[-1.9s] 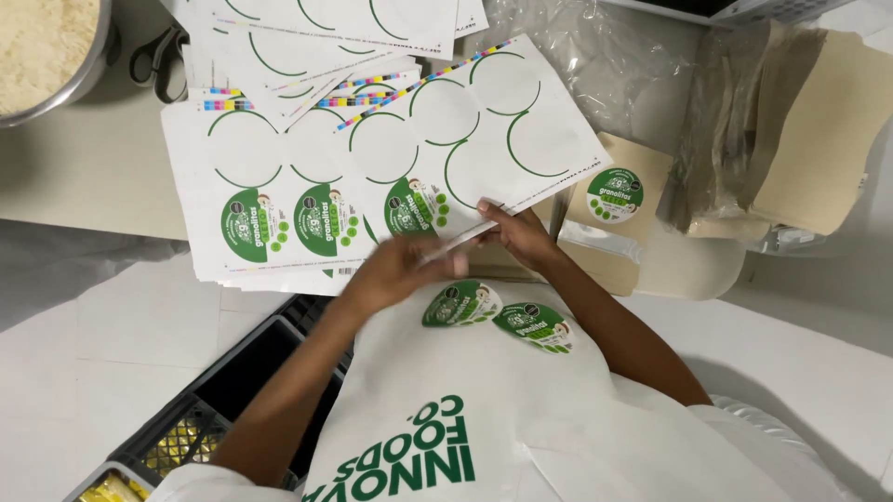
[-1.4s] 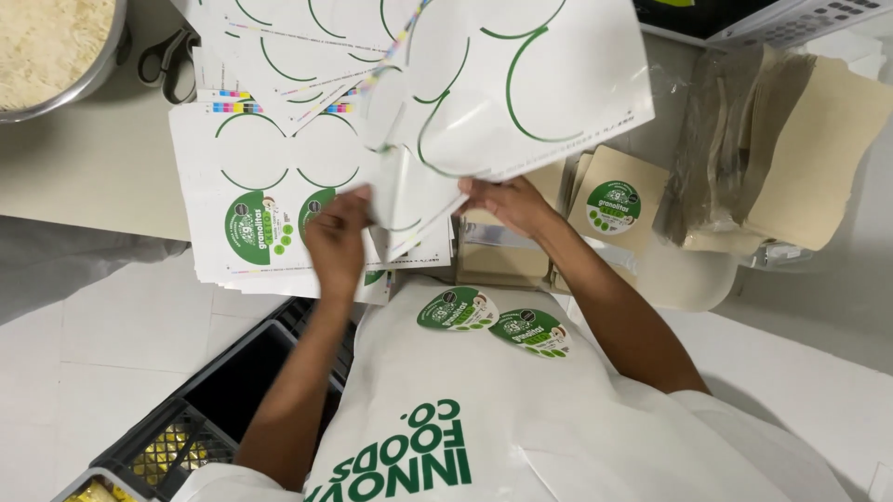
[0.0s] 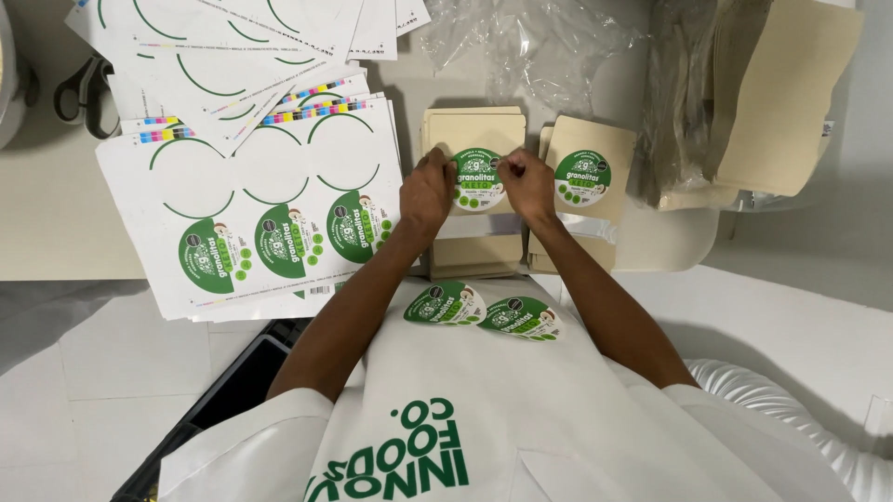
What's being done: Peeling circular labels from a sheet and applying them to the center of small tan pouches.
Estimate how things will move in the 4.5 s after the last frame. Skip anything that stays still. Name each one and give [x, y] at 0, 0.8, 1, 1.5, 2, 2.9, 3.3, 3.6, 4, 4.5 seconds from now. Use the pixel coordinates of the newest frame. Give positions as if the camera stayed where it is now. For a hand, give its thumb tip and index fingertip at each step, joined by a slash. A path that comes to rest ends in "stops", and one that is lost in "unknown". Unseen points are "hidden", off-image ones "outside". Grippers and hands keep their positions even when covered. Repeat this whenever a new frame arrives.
round green label: [520, 318] [520, 318] [520, 318] [520, 318] [520, 318] [520, 318] [526, 323] [495, 241] [475, 174] [473, 169]
round green label: [445, 304] [445, 304] [448, 302] [451, 278] [477, 180] [483, 178] [575, 184] [586, 174] stops
round green label: [477, 180] [486, 188] [554, 185] [570, 191] [570, 191] [570, 191] hidden hidden hidden hidden
tan pouch: [476, 192] [489, 198] [557, 195] [575, 200] [575, 200] [575, 200] hidden hidden hidden hidden
tan pouch: hidden hidden [476, 185] [476, 185] [476, 185] [490, 184] [581, 198] [597, 186] stops
left hand: [453, 164]/[445, 172] [452, 152]/[442, 141] [468, 269]/[450, 273] [409, 211]/[408, 219] [452, 175]/[444, 183] [456, 134]/[450, 126] [538, 300]/[529, 291] [496, 214]/[503, 201] [452, 171]/[442, 175] [452, 165]/[440, 159]
right hand: [498, 163]/[502, 167] [529, 198]/[533, 192] [596, 196]/[599, 190] [456, 257]/[452, 255] [494, 166]/[498, 169] [518, 200]/[533, 185] [616, 201]/[627, 192] [525, 206]/[514, 193] [494, 167]/[506, 169] [495, 162]/[507, 162]

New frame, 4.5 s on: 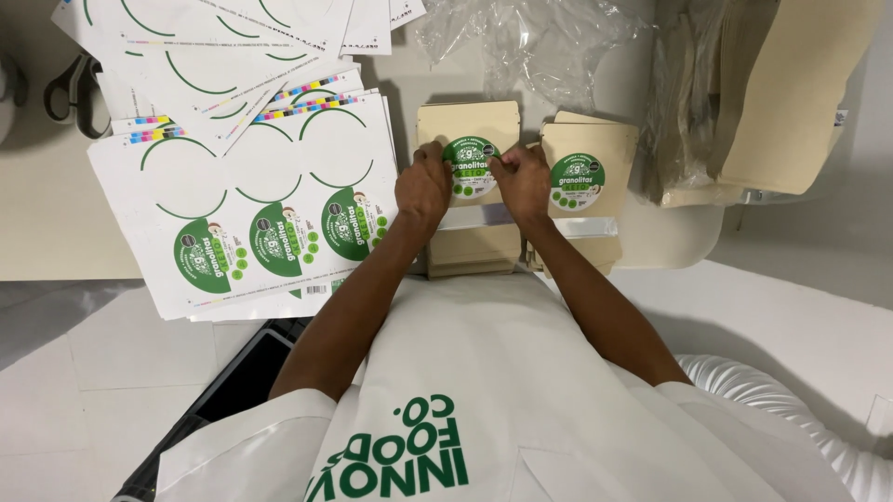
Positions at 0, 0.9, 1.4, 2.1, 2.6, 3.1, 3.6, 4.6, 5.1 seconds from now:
white label sheet: [257, 201] [253, 209] [316, 204] [372, 175] [418, 172] [432, 137] [431, 145] [285, 32] [285, 32]
round green label: [470, 167] [528, 164] [583, 174] stops
round green label: [354, 223] [336, 222] [399, 219] [391, 176] [551, 347] stops
round green label: [285, 238] [281, 242] [333, 240] [386, 226] [434, 194] [390, 161] [460, 297] stops
round green label: [211, 255] [206, 260] [261, 271] [304, 258] [368, 253] [388, 238] [403, 220] [372, 199] [472, 188]
tan pouch: [470, 185] [529, 179] [583, 193] stops
left hand: [447, 165]/[435, 160] [422, 246]/[402, 182] [438, 255]/[438, 247] [339, 183]/[350, 186] [467, 242]/[453, 205] [333, 184]/[345, 172] [430, 239]/[419, 222] [351, 243]/[353, 219] [446, 175]/[439, 182]
right hand: [491, 162]/[504, 162] [564, 186]/[570, 177] [460, 210]/[456, 225] [490, 222]/[482, 213] [479, 199]/[477, 187] [501, 203]/[496, 187] [439, 223]/[440, 197] [399, 174]/[404, 177] [501, 175]/[501, 176]

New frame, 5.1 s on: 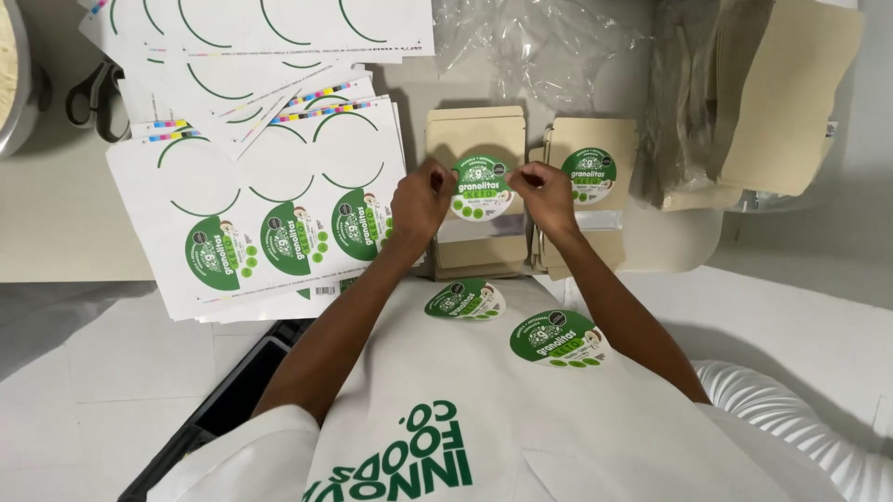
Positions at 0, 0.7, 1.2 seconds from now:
round green label: [480, 187] [477, 177] [557, 172]
tan pouch: [479, 192] [479, 192] [561, 183]
left hand: [455, 174]/[446, 182] [430, 145]/[439, 124] [478, 284]/[455, 275]
right hand: [507, 174]/[507, 176] [468, 221]/[451, 196] [600, 190]/[602, 185]

